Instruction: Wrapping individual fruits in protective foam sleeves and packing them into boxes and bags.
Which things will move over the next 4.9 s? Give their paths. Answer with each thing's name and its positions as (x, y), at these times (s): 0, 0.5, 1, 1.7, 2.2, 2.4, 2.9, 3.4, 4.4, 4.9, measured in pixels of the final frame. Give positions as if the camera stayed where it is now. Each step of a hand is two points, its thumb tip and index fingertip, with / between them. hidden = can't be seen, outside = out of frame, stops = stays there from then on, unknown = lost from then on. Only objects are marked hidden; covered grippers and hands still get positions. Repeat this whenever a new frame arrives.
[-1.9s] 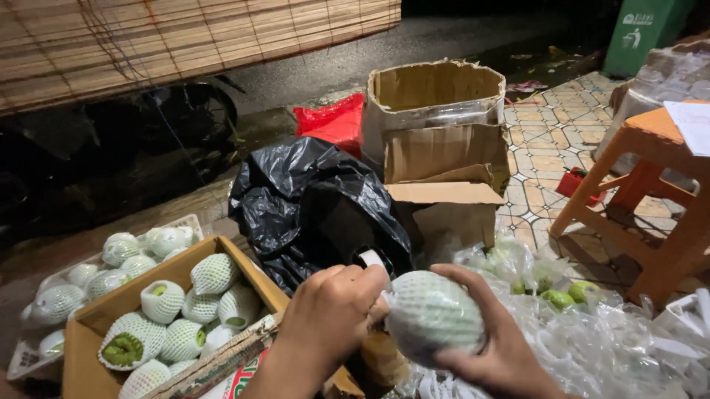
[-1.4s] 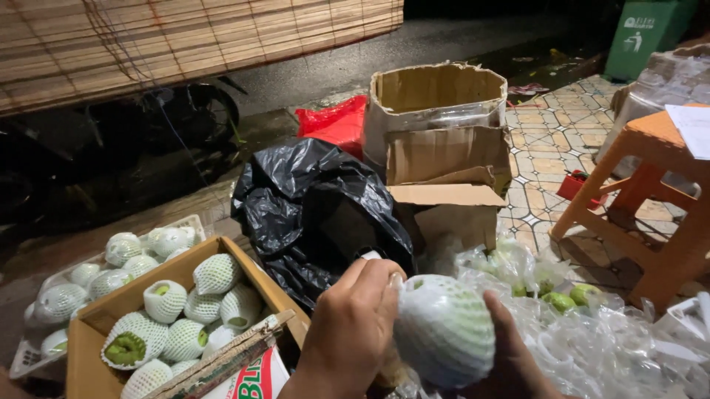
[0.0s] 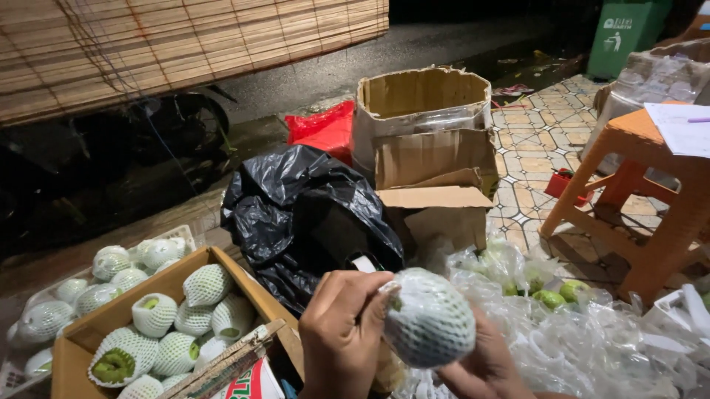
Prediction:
green fruit in foam net and clear film: (428, 318) (424, 311) (409, 329) (432, 304) (435, 283) (393, 264) (322, 261) (339, 252) (344, 256) (372, 267)
left hand: (391, 289)/(390, 278) (388, 291)/(390, 275) (379, 290)/(382, 277) (408, 311)/(407, 290) (413, 297)/(422, 272) (384, 285)/(382, 272) (331, 275)/(320, 271) (346, 264)/(335, 259) (355, 265)/(321, 267) (376, 275)/(339, 263)
right hand: (441, 342)/(439, 305) (463, 290)/(426, 276) (443, 324)/(399, 297) (430, 341)/(455, 272) (445, 323)/(450, 238) (434, 256)/(416, 222) (383, 291)/(384, 308) (390, 288)/(388, 308) (416, 306)/(412, 315) (396, 280)/(380, 253)

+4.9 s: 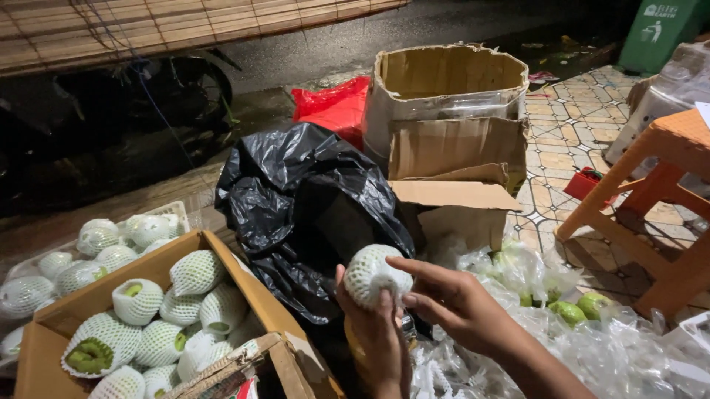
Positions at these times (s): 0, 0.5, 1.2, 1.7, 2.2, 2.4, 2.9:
green fruit in foam net and clear film: (378, 278) (377, 281) (374, 289) (374, 286) (385, 288) (390, 294) (390, 304)
left hand: (382, 288)/(340, 268) (392, 304)/(343, 270) (386, 286)/(346, 282) (370, 286)/(343, 279) (359, 290)/(355, 275) (371, 294)/(357, 282) (355, 304)/(359, 289)
right hand: (406, 299)/(389, 263) (397, 296)/(385, 263) (386, 283)/(392, 269) (388, 300)/(385, 264) (409, 311)/(402, 257) (417, 318)/(404, 263) (408, 317)/(402, 271)

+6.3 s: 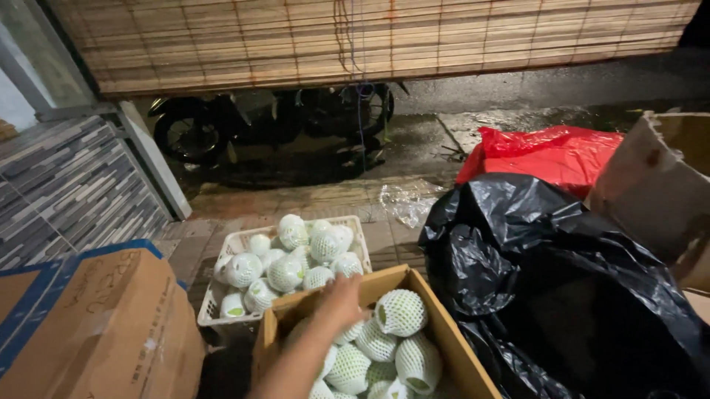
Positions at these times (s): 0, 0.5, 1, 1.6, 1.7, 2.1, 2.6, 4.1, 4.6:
green fruit in white foam net: (348, 327) (349, 307) outside outside outside outside outside outside outside
left hand: (363, 311)/(355, 275) (345, 328)/(360, 300) outside/(444, 378) outside outside outside outside outside outside

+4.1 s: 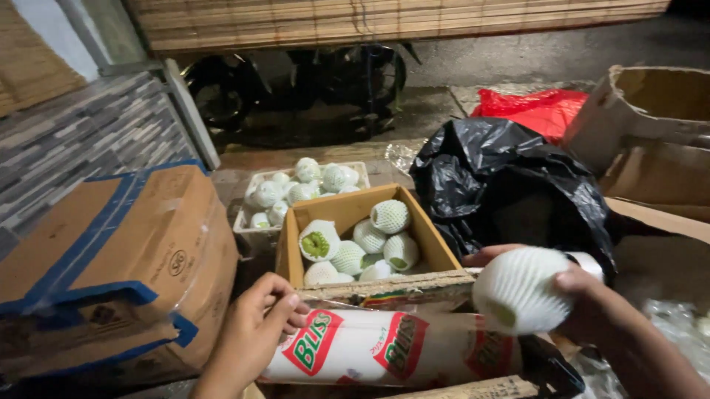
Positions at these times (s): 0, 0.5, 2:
green fruit in white foam net: (524, 290) (524, 341) (555, 286)
left hand: (293, 295)/(294, 307) (289, 297)/(294, 308) (285, 310)/(286, 318)
right hand: (558, 284)/(484, 255) (541, 338)/(464, 321) (573, 293)/(491, 258)

